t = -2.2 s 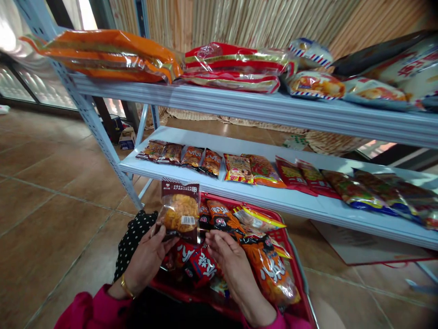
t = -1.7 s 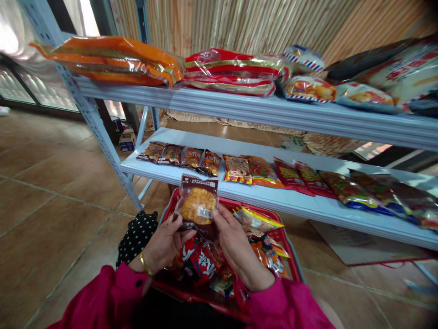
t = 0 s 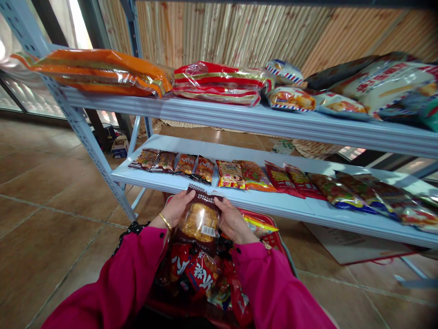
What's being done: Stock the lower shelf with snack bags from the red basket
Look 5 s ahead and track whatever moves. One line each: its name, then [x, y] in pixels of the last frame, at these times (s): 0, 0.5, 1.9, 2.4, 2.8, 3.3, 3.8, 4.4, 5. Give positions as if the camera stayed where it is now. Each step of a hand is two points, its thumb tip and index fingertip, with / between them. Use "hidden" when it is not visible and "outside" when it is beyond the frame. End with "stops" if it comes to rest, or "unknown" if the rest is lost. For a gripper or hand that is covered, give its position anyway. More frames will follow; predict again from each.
brown potato chip bag: [202, 218] [205, 214] [202, 194] [212, 203] [208, 208] [208, 208] [209, 213] [208, 218] [205, 230]
left hand: [197, 192]/[200, 193] [198, 200]/[201, 194] [198, 206]/[199, 189] [198, 207]/[203, 197] [185, 199]/[189, 202] [185, 203]/[189, 209] [186, 207]/[190, 216] [182, 196]/[191, 199] [192, 203]/[197, 204]
right hand: [213, 198]/[214, 194] [218, 196]/[221, 194] [201, 212]/[205, 194] [227, 203]/[221, 196] unknown

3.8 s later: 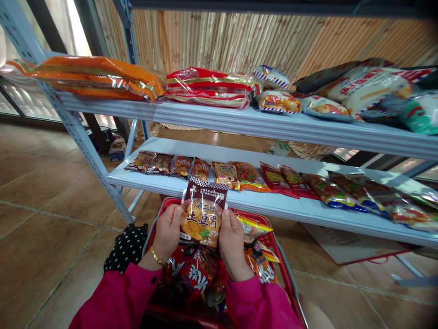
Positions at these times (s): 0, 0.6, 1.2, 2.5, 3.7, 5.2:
brown potato chip bag: [203, 214] [200, 219] [197, 231] [199, 210] [199, 202] [169, 170]
left hand: [180, 208]/[183, 216] [176, 197]/[186, 200] [185, 203]/[191, 205] [187, 214]/[190, 207] [189, 219]/[188, 212] [159, 184]/[161, 184]

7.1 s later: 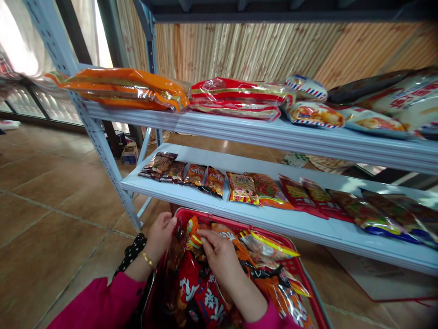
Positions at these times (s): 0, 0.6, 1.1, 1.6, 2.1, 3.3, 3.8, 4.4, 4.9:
brown potato chip bag: [178, 247] [182, 246] [208, 238] [218, 249] [214, 277] [221, 268] [221, 263] [217, 247] [218, 248]
left hand: [177, 217]/[173, 216] [181, 249]/[181, 230] [209, 253]/[213, 230] [201, 233]/[199, 216] [201, 222]/[205, 225] unknown
right hand: [202, 239]/[193, 234] [208, 243]/[207, 233] [215, 241]/[211, 228] [235, 232]/[218, 235] [233, 239]/[223, 239] [245, 228]/[241, 229] [247, 229]/[239, 227] [237, 242]/[231, 242] [238, 242]/[233, 245]

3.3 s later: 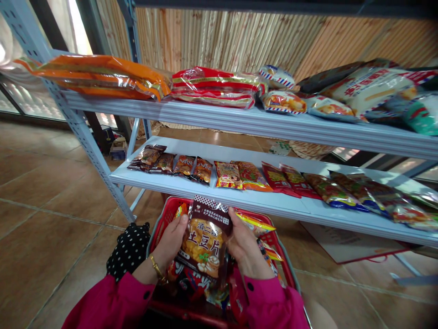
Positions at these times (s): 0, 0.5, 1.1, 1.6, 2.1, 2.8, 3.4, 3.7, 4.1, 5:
brown potato chip bag: [205, 240] [204, 235] [201, 223] [202, 224] [201, 223] [198, 234] [201, 245] [204, 246] [212, 232] [205, 219]
right hand: [227, 207]/[225, 208] [228, 207]/[223, 207] [219, 218]/[216, 220] [220, 219]/[218, 222] [221, 220]/[218, 223] [217, 225]/[216, 232] [220, 220]/[215, 218] [222, 220]/[219, 219] [234, 215]/[231, 213] [223, 219]/[218, 214]

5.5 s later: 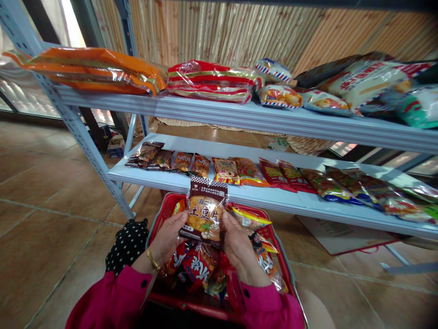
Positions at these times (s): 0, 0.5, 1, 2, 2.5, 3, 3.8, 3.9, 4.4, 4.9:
brown potato chip bag: [205, 211] [204, 208] [199, 205] [183, 182] [172, 162] [167, 155] [167, 154] [167, 153] [162, 154] [163, 156]
left hand: [189, 214]/[194, 213] [195, 222]/[196, 215] [190, 219]/[191, 211] [175, 205]/[169, 195] [160, 177]/[156, 175] [159, 163]/[156, 162] [168, 170]/[167, 158] [169, 173]/[176, 157] [171, 170]/[173, 156] [193, 213]/[195, 204]
right hand: [223, 211]/[218, 206] [220, 213]/[216, 209] [208, 223]/[210, 214] [192, 204]/[198, 193] [178, 179]/[185, 171] [173, 164]/[175, 159] [180, 167]/[185, 161] [183, 171]/[187, 165] [198, 199]/[192, 195] [219, 211]/[215, 205]

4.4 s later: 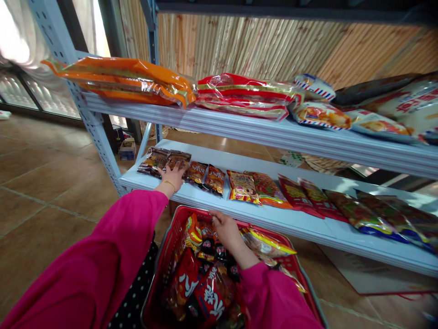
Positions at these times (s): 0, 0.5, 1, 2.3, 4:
orange and black snack bag: [210, 234] [210, 234] [226, 243] [230, 255] [228, 293]
left hand: [184, 181]/[188, 167] [209, 236]/[212, 226] [215, 245]/[218, 240] [230, 264]/[228, 243] [226, 243]/[223, 249]
right hand: [213, 218]/[206, 213] [237, 235]/[231, 227] [238, 244]/[237, 238] [248, 254]/[243, 247] [243, 248]/[241, 247]

